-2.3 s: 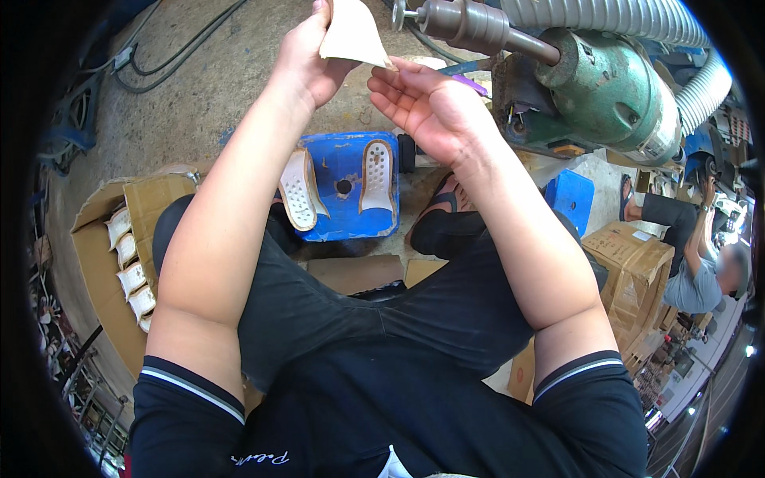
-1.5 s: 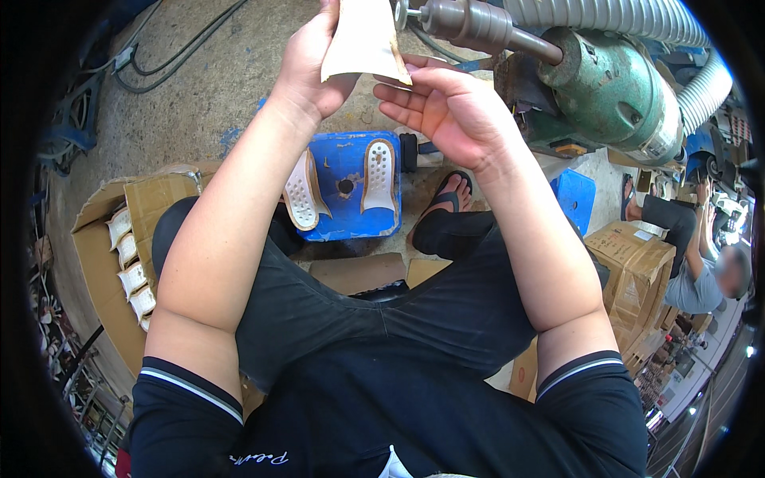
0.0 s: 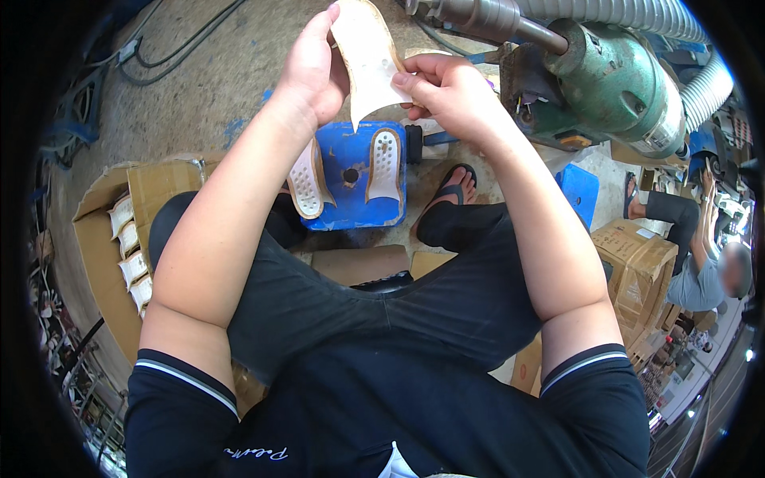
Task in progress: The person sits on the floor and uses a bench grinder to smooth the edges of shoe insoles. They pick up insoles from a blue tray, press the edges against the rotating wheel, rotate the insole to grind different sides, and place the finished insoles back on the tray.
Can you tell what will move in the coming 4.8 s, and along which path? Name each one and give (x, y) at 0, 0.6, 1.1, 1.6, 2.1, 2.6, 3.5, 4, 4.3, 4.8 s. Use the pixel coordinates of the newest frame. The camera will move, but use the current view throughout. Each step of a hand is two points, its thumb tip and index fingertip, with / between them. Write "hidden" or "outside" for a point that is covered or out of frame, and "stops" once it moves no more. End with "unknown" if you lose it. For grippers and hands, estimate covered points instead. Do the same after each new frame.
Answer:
white wedge insole with tan edge: (368, 57) (372, 182) (358, 167) (346, 171) stops
white wedge insole with tan edge: (384, 167) (384, 167) (384, 167) (373, 183) (378, 172) (359, 161) (396, 93) (395, 91) (393, 86) (397, 59)
left hand: (335, 8)/(373, 13) (347, 7)/(356, 18) (365, 16)/(372, 34) (386, 35)/(371, 37) (387, 51)/(365, 34) (381, 74)/(408, 106) (319, 21)/(394, 29) (324, 14)/(406, 25) (322, 2)/(415, 15) outside/(427, 2)
right hand: (395, 79)/(399, 74) (394, 170)/(382, 154) (381, 151)/(379, 147) (372, 161)/(373, 141) (371, 141)/(406, 119) (389, 165)/(342, 152) (413, 124)/(402, 62) (419, 118)/(419, 49) (420, 112)/(420, 43) (418, 77)/(411, 28)

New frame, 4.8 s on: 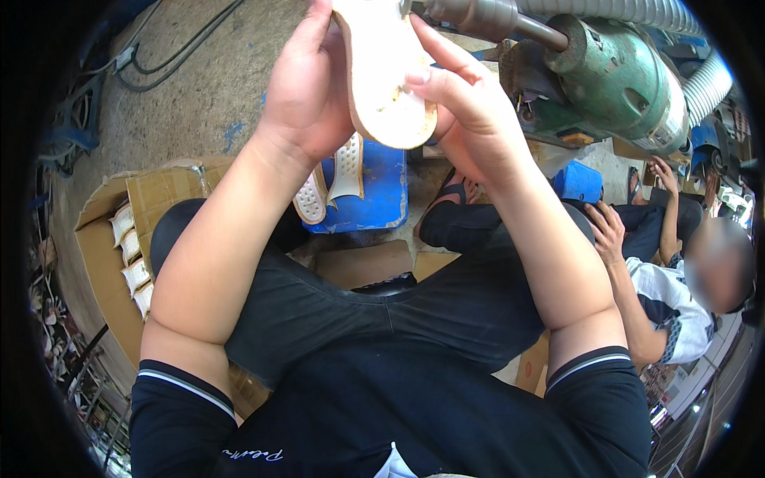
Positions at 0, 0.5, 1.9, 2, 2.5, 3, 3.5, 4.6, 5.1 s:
white wedge insole with tan edge: (385, 66) (382, 94) (386, 74) (384, 77) (385, 59) (384, 45) (376, 13) (384, 36) (379, 19)
left hand: outside/(420, 1) (321, 25)/(390, 33) (323, 27)/(386, 20) (328, 30)/(392, 27) (328, 21)/(394, 20) (331, 3)/(404, 7) outside (330, 14)/(389, 16) outside
right hand: (414, 79)/(406, 28) (418, 101)/(399, 59) (423, 135)/(398, 55) (423, 141)/(396, 58) (421, 113)/(393, 46) (416, 93)/(387, 37) (416, 34)/(385, 18) (419, 84)/(407, 41) (413, 44)/(394, 23)

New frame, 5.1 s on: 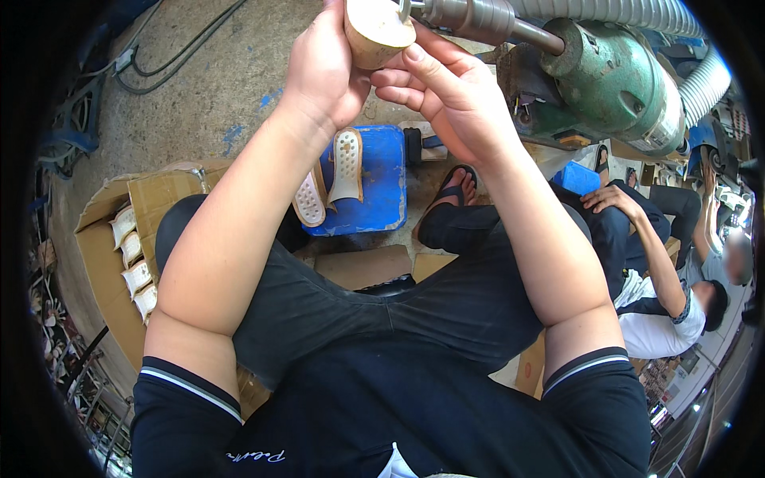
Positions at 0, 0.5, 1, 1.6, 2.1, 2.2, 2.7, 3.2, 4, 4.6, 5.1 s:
white wedge insole with tan edge: (378, 24) (373, 12) (365, 41) (373, 21) (370, 16) (371, 14) (353, 18) (356, 14) (335, 16) (317, 20) (311, 21)
left hand: outside outside (321, 18)/(373, 19) outside outside outside (310, 1)/(354, 0) outside (349, 11)/(366, 7) (357, 45)/(351, 17) (353, 46)/(348, 21)
right hand: (411, 49)/(393, 28) (397, 37)/(382, 20) (416, 63)/(389, 50) (404, 49)/(385, 32) (401, 36)/(381, 27) (397, 34)/(378, 26) (398, 51)/(378, 39) (402, 40)/(384, 31) (412, 39)/(395, 29) (397, 40)/(381, 27) (392, 39)/(377, 24)

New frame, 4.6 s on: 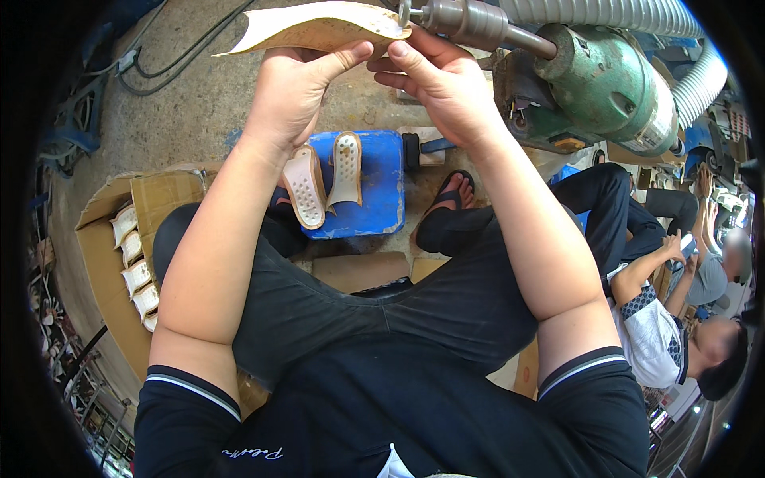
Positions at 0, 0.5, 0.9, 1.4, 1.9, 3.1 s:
white wedge insole with tan edge: (320, 26) (314, 26) (311, 28) (314, 50) (312, 57) (363, 86)
left hand: (358, 50)/(352, 24) (354, 52)/(350, 28) (364, 49)/(356, 24) (382, 57)/(375, 31) (379, 59)/(371, 31) (332, 56)/(343, 37)
right hand: (396, 46)/(381, 34) (391, 45)/(377, 31) (393, 40)/(374, 26) (400, 48)/(377, 37) (397, 47)/(377, 30) (389, 77)/(370, 65)

